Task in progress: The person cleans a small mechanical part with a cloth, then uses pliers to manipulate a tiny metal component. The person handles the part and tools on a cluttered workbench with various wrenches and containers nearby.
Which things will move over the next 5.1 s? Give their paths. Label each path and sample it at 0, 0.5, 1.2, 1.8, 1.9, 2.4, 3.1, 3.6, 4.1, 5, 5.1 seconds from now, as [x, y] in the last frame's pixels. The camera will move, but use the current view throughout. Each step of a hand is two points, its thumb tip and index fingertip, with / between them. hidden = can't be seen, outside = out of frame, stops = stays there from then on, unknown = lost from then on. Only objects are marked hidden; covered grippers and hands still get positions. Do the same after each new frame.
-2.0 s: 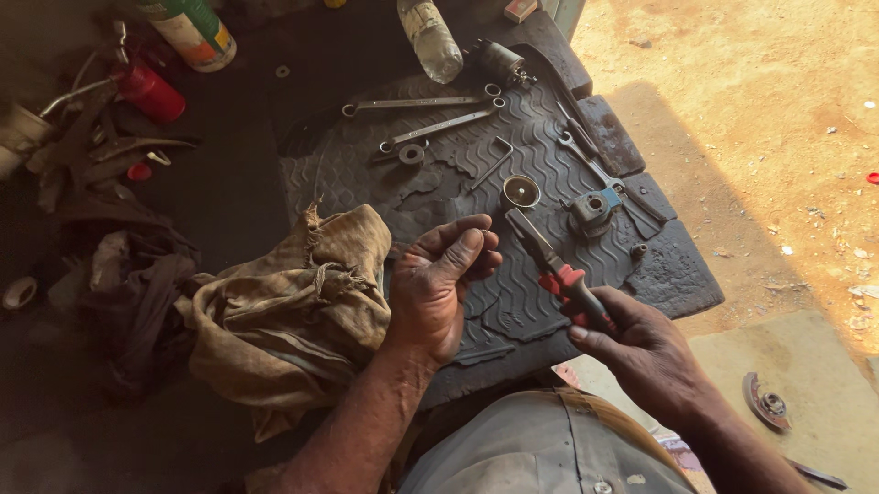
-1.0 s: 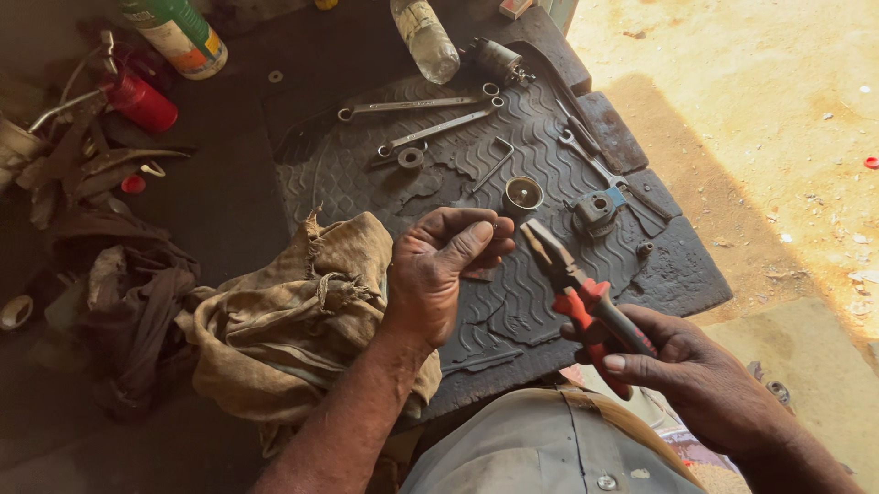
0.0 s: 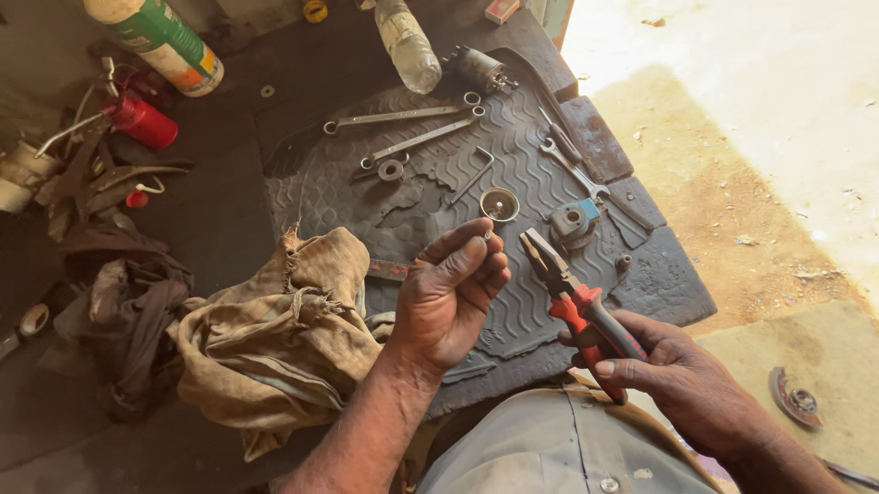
red and grey handled pliers: [573, 302] [565, 292] [536, 289] [511, 328] stops
tiny metal component: [488, 235] [489, 244] [480, 225] [493, 234] [500, 237] [512, 234] [512, 234] [532, 262] [613, 267] [569, 265] [572, 263]
left hand: [469, 245]/[479, 226] [478, 261]/[475, 240] [460, 232]/[467, 225] [477, 242]/[483, 231] [486, 249]/[490, 233] [500, 248]/[503, 234] [505, 247]/[508, 238] [522, 273]/[526, 258] [601, 281]/[599, 263] [567, 276]/[559, 266] [571, 274]/[562, 265]
right hand: [594, 369]/[573, 322] [576, 367]/[551, 331] [535, 353]/[532, 328] [516, 260]/[520, 246] [520, 251]/[523, 238] [522, 239]/[524, 228] [517, 237]/[520, 229] [540, 266]/[545, 265] [627, 269]/[635, 269] [581, 271]/[587, 268] [580, 268]/[587, 265]

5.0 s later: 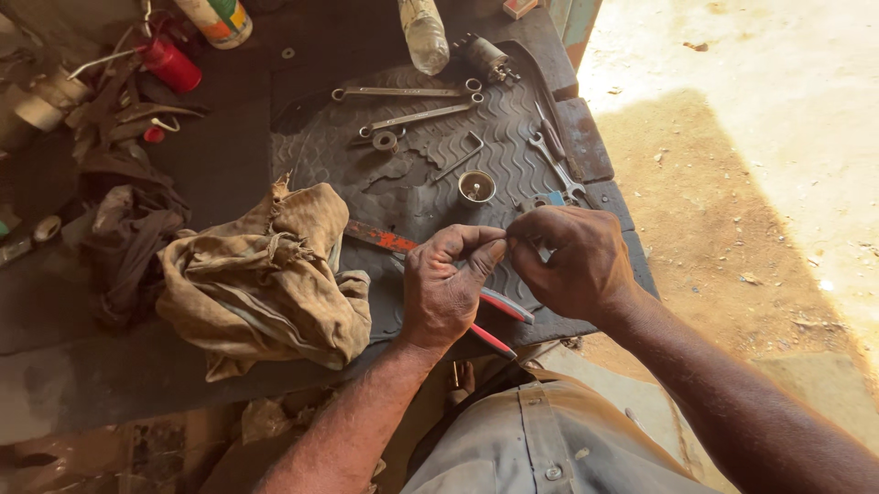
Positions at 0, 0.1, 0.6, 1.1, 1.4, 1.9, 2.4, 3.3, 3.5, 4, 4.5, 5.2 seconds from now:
red and grey handled pliers: [483, 313] [483, 313] [483, 313] [483, 313] [483, 313] [483, 313] [483, 313] [483, 313] [483, 313] [483, 313] [456, 292] [514, 255]
tiny metal component: [505, 236] [508, 235] [509, 236] [517, 222] [513, 223] [514, 222] [516, 217] [510, 239] [514, 235] [498, 244] [452, 248] [402, 225]
left hand: [502, 246]/[499, 238] [505, 244]/[501, 236] [505, 243]/[503, 236] [510, 226]/[506, 222] [510, 227]/[504, 222] [509, 227]/[506, 225] [512, 221]/[507, 222] [503, 238]/[508, 241] [504, 235]/[509, 240] [489, 249]/[494, 244] [440, 258]/[443, 248] [393, 233]/[396, 225]
right hand: [514, 242]/[518, 240] [515, 240]/[520, 238] [516, 241]/[520, 236] [523, 228]/[523, 221] [519, 230]/[523, 224] [524, 226]/[521, 223] [525, 217]/[524, 219] [521, 248]/[528, 237] [522, 243]/[532, 232] [511, 257]/[517, 231] [457, 357]/[463, 304] [472, 327]/[464, 291]

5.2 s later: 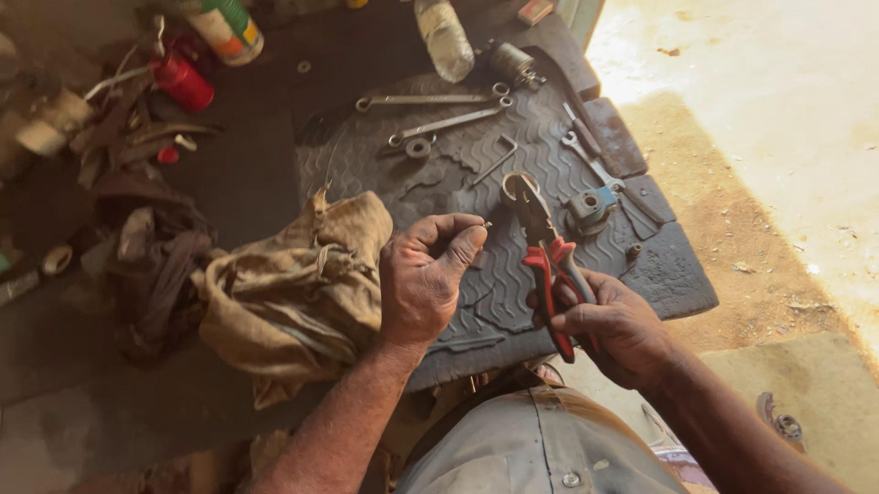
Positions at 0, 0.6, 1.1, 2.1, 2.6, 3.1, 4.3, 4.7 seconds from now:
red and grey handled pliers: [547, 255] [541, 248] [527, 254] [535, 258] stops
tiny metal component: [488, 224] [515, 211] [509, 208] [515, 215] stops
left hand: [481, 233]/[479, 225] [508, 216]/[503, 210] [502, 214]/[498, 208] [508, 224]/[502, 217] [516, 222]/[510, 214] stops
right hand: [559, 325]/[542, 289] [552, 329]/[524, 296] [541, 335]/[514, 306] [538, 320]/[529, 301] [542, 319]/[538, 300] [539, 315]/[546, 303] [546, 324]/[537, 306] [555, 325]/[543, 312]

